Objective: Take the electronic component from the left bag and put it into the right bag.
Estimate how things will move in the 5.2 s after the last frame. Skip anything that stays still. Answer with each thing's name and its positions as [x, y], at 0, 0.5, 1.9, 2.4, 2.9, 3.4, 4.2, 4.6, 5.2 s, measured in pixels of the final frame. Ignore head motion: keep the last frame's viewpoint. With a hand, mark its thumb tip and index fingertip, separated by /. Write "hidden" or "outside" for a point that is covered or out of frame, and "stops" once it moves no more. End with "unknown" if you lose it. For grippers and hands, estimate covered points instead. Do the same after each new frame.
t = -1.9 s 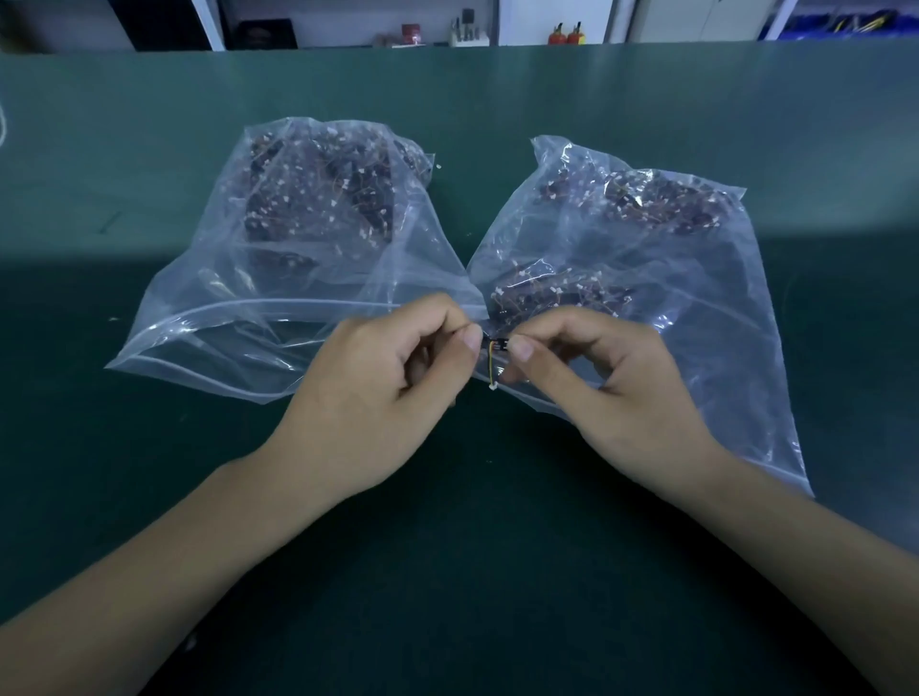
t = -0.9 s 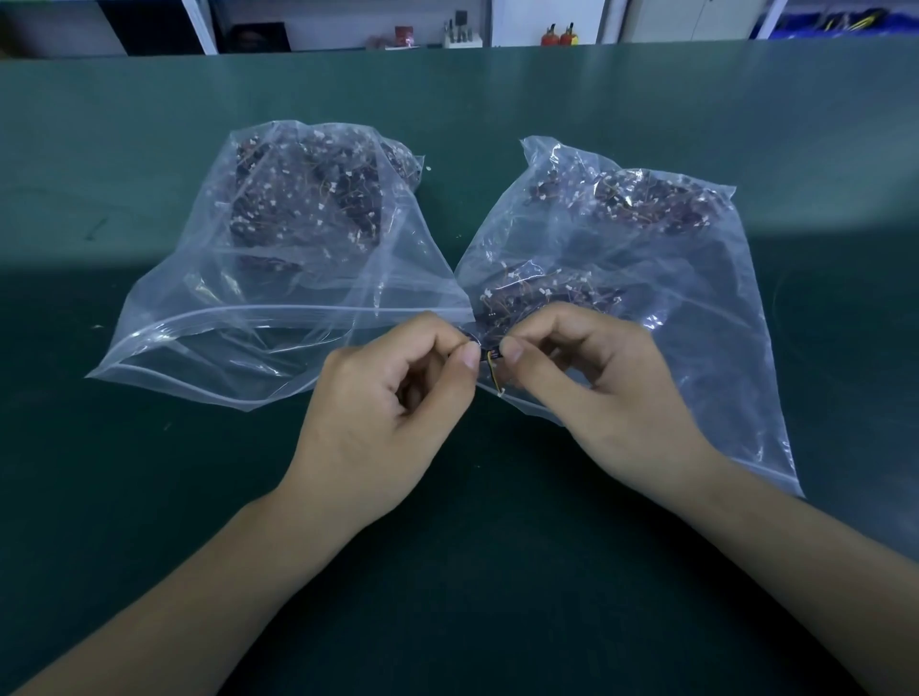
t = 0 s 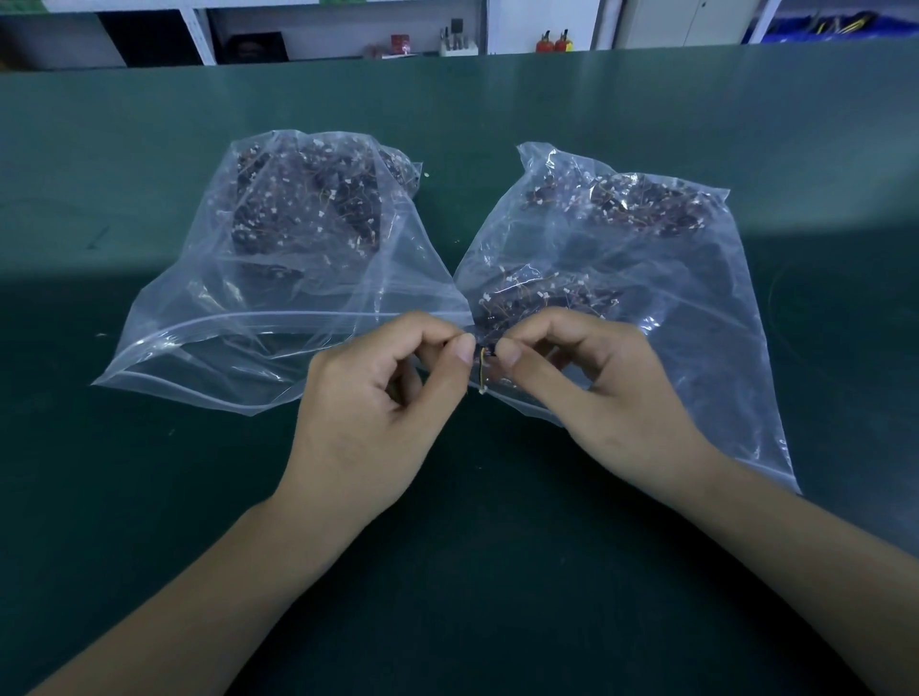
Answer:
small black electronic component with orange wires: [484, 357] [513, 388] hidden hidden hidden hidden hidden hidden hidden
small black electronic component with orange wires: hidden hidden hidden hidden hidden [283, 343] [472, 367] [483, 370] [459, 391]
left hand: [461, 344]/[465, 370] [486, 383]/[492, 383] unknown
right hand: [504, 351]/[501, 368] [543, 354]/[523, 321] [532, 378]/[513, 372] [530, 386]/[509, 379] [528, 390]/[507, 384] [526, 391]/[505, 382] [502, 347]/[499, 400] [495, 352]/[481, 360] [487, 378]/[483, 377]

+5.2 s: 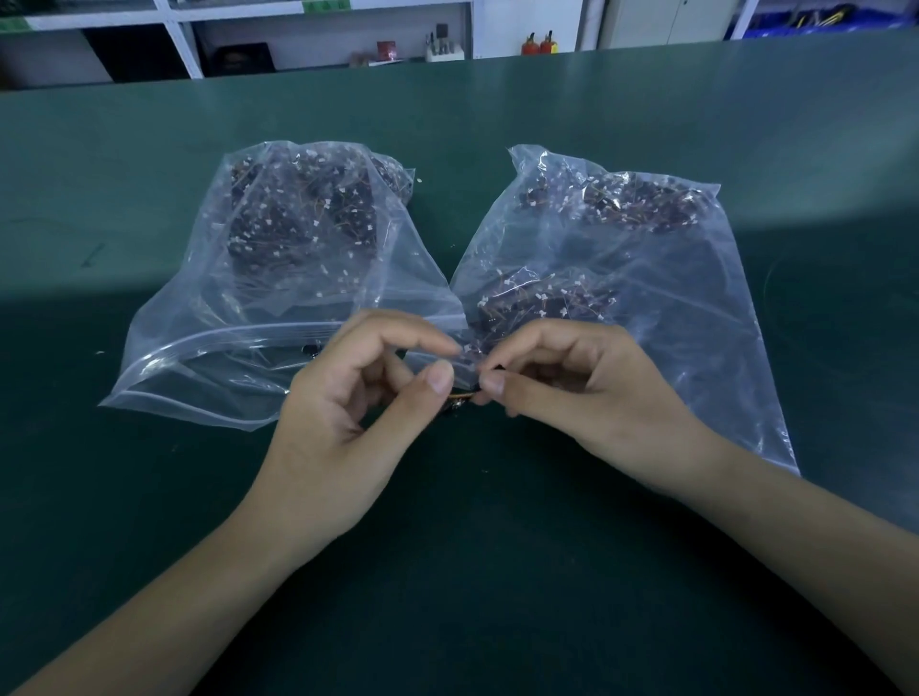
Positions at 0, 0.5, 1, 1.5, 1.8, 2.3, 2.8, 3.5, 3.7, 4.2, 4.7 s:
small black electronic component with orange wires: [464, 396] [467, 379] [467, 389] [469, 391] [468, 393] [471, 379] [479, 375] [489, 376] hidden hidden hidden
left hand: [442, 373]/[452, 361] [448, 379]/[456, 410] [450, 388]/[449, 422] [449, 387]/[448, 422] [449, 392]/[445, 429] [449, 376]/[450, 389] [449, 379]/[455, 372] [475, 391]/[482, 364] [435, 364]/[372, 424] [339, 351]/[285, 399] [336, 350]/[309, 379]
right hand: [491, 382]/[488, 382] [492, 374]/[481, 379] [490, 384]/[488, 398] [489, 388]/[490, 402] [489, 394]/[491, 405] [489, 384]/[490, 387] [533, 371]/[509, 348] [528, 374]/[505, 361] [527, 376]/[508, 371] [526, 380]/[506, 372] [497, 404]/[491, 359]

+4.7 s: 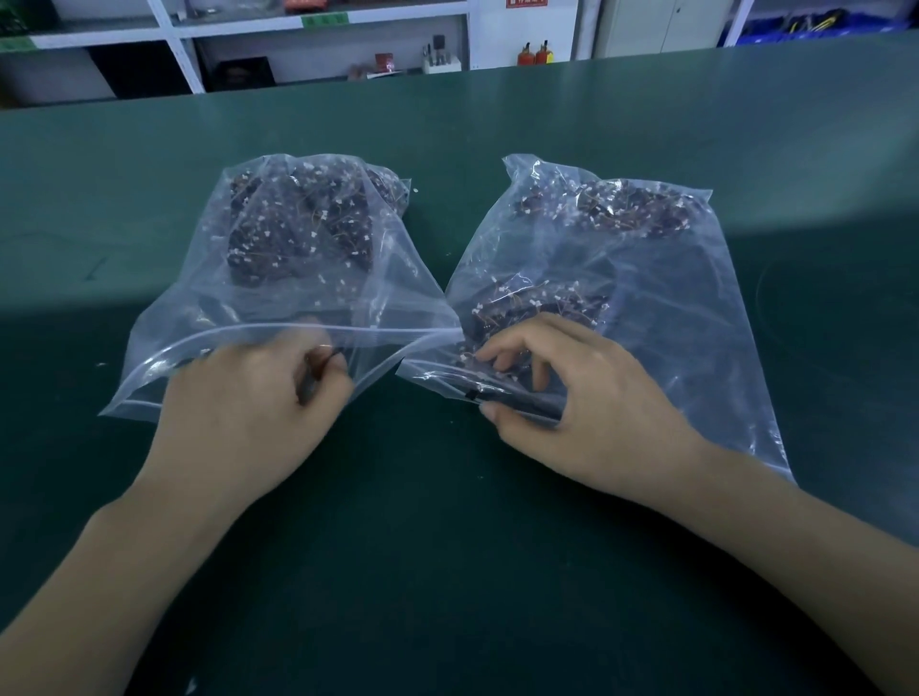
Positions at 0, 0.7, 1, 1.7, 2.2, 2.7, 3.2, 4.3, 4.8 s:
small black electronic component with orange wires: [307, 377] [457, 396] [458, 396] [457, 409] [454, 406] [450, 415] [450, 385] hidden hidden
left hand: [332, 358]/[306, 388] [433, 401]/[419, 419] [433, 400]/[433, 420] [433, 406]/[423, 432] [432, 407]/[422, 430] [434, 410]/[424, 434] [421, 384]/[435, 366] [439, 382]/[465, 356] [295, 336]/[289, 373]
right hand: [490, 410]/[484, 366] [482, 384]/[483, 404] [484, 389]/[484, 402] [474, 408]/[478, 415] [476, 409]/[480, 418] [477, 414]/[485, 427] [503, 401]/[485, 363] [512, 405]/[458, 383] [483, 410]/[467, 365]

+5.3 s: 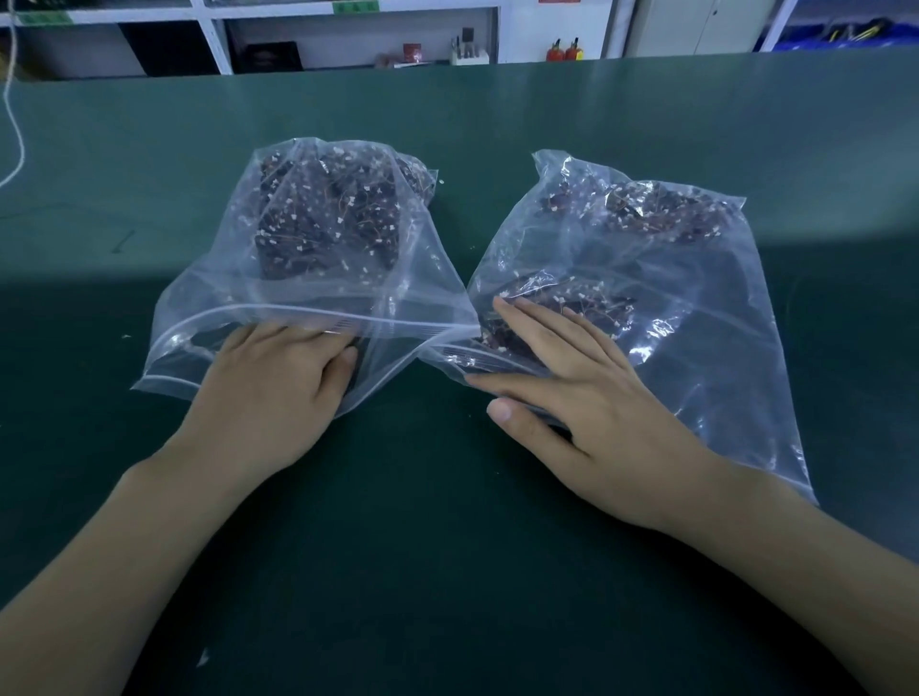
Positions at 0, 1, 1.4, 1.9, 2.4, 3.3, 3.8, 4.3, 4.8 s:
small black electronic component with orange wires: hidden [460, 383] [479, 388] [488, 384] [483, 389] [484, 386] [486, 396] stops
left hand: [342, 351]/[354, 348] [458, 385]/[467, 363] [472, 396]/[466, 398] [461, 386]/[464, 403] [455, 389]/[455, 410] [454, 375]/[461, 406] [461, 385]/[464, 412] [462, 395]/[463, 421] [459, 394]/[460, 419]
right hand: [499, 398]/[467, 373] [507, 378]/[495, 372] [504, 377]/[503, 390] [503, 397]/[497, 387] [502, 403]/[496, 401] [511, 379]/[488, 378] [506, 393]/[503, 404] stops

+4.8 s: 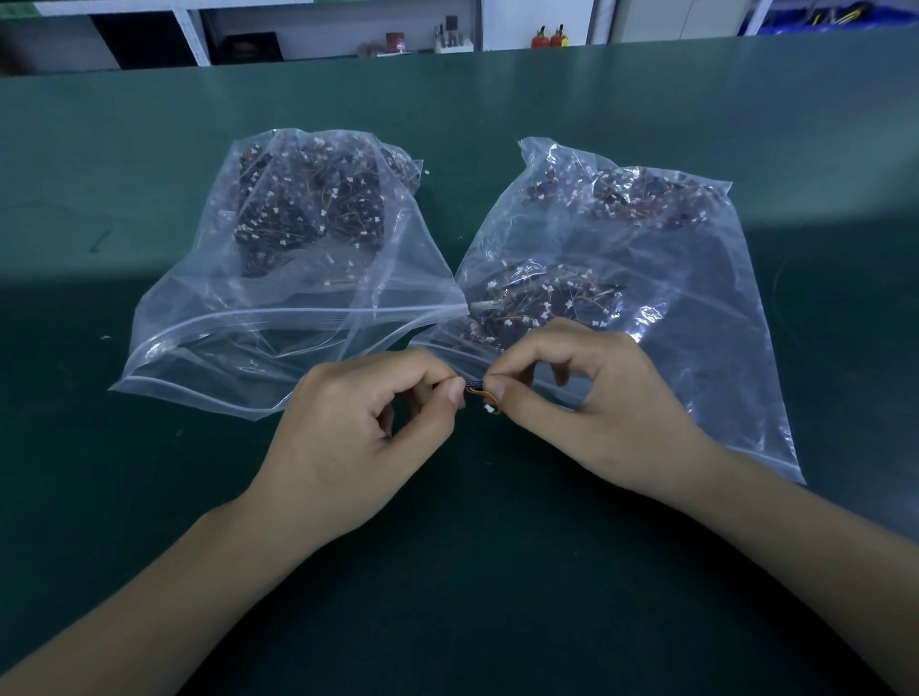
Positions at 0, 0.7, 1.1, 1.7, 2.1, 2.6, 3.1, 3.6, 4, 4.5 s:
small black electronic component with orange wires: [475, 393] [485, 358] hidden hidden hidden hidden hidden hidden hidden hidden
small black electronic component with orange wires: hidden hidden hidden hidden hidden hidden [358, 350] [483, 391] [467, 379] [479, 375]
left hand: [448, 385]/[449, 411] [457, 364]/[469, 353] [459, 383]/[484, 364] [320, 313]/[297, 361] [344, 339]/[356, 333] [331, 321]/[331, 339] [369, 323]/[387, 312] [476, 388]/[459, 383] [471, 378]/[463, 350] [444, 368]/[443, 395]
right hand: [494, 386]/[491, 394] [538, 354]/[517, 339] [535, 357]/[514, 353] [539, 381]/[476, 379] [520, 395]/[466, 359] [521, 398]/[465, 376] [520, 377]/[484, 356] [504, 352]/[495, 407] [492, 368]/[499, 399] [500, 364]/[500, 387]

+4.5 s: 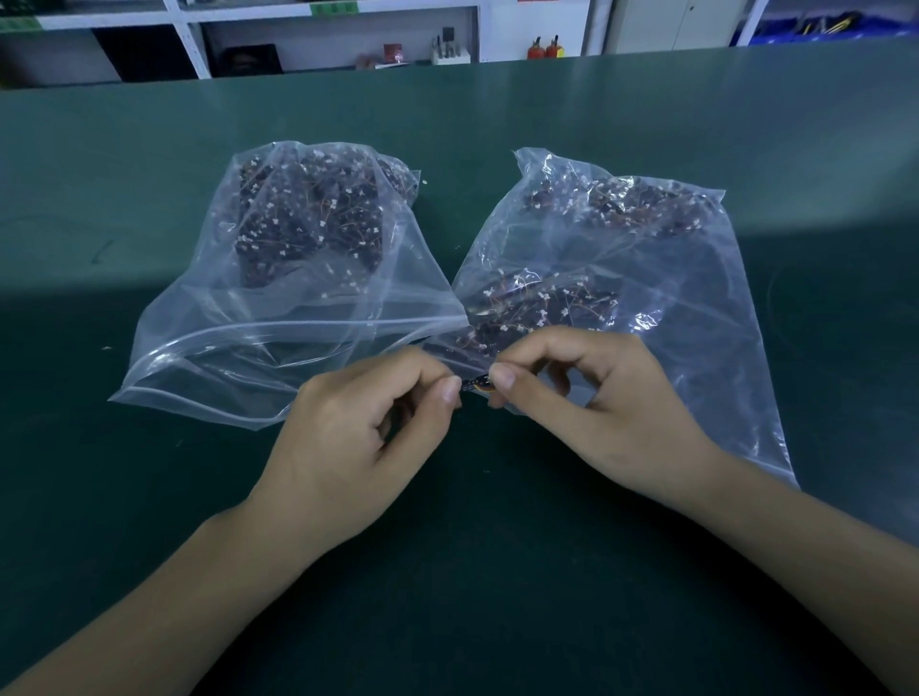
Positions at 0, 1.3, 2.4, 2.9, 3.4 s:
small black electronic component with orange wires: [477, 383] [478, 401] [479, 372] [496, 372] hidden
left hand: [442, 377]/[441, 404] [447, 388]/[434, 421] [443, 368]/[450, 369] [461, 395]/[466, 384] [476, 397]/[493, 370]
right hand: [497, 372]/[498, 396] [493, 393]/[495, 404] [498, 367]/[496, 362] [541, 359]/[520, 346] [553, 354]/[505, 357]

